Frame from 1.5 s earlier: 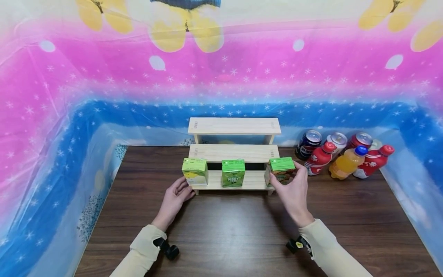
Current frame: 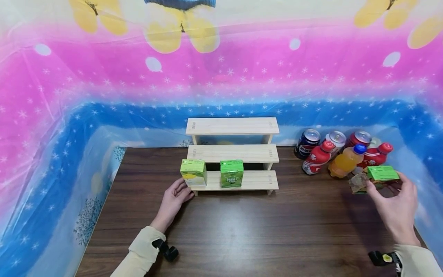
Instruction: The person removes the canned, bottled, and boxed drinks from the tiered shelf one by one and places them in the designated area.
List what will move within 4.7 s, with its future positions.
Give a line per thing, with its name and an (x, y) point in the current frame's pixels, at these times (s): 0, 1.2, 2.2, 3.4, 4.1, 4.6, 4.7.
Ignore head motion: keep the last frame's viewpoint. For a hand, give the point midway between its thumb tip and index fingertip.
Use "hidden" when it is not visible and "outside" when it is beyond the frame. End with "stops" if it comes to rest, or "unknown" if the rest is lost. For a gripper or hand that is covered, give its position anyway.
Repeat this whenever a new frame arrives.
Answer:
right hand: (369, 175) (375, 179) (389, 179) (322, 170) (269, 170) (245, 170) (241, 170)

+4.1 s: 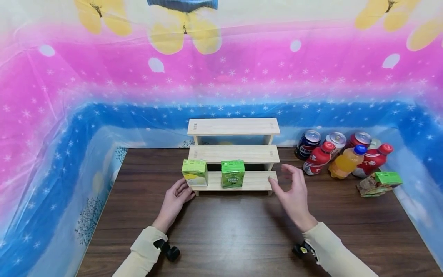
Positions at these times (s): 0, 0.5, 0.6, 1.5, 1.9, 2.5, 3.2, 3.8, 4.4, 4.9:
green drink carton: (233, 174) (233, 174) (233, 174) (233, 174) (233, 173) (245, 172) (290, 170) (328, 174) (353, 180) (354, 182)
right hand: (270, 171) (246, 170) (242, 170) (227, 167) (228, 167) (241, 167) (283, 165) (321, 170) (346, 174) (350, 178)

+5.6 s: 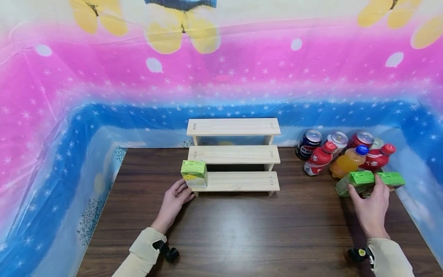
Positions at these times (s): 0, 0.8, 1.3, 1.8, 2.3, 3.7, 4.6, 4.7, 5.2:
yellow and lime drink carton: (195, 174) (195, 174) (195, 174) (195, 174) (195, 174) (196, 174) (234, 178) (241, 178) (280, 179)
right hand: (352, 178) (318, 167) (275, 163) (235, 167) (208, 165) (195, 167) (233, 170) (240, 170) (278, 170)

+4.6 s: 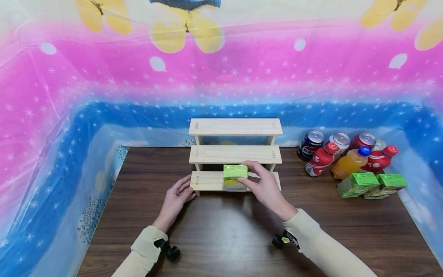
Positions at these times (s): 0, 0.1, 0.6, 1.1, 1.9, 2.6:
yellow and lime drink carton: (235, 178) (242, 178) (282, 179) (307, 180) (320, 182) hidden
right hand: (235, 170) (242, 170) (280, 170) (306, 171) (318, 172) unknown

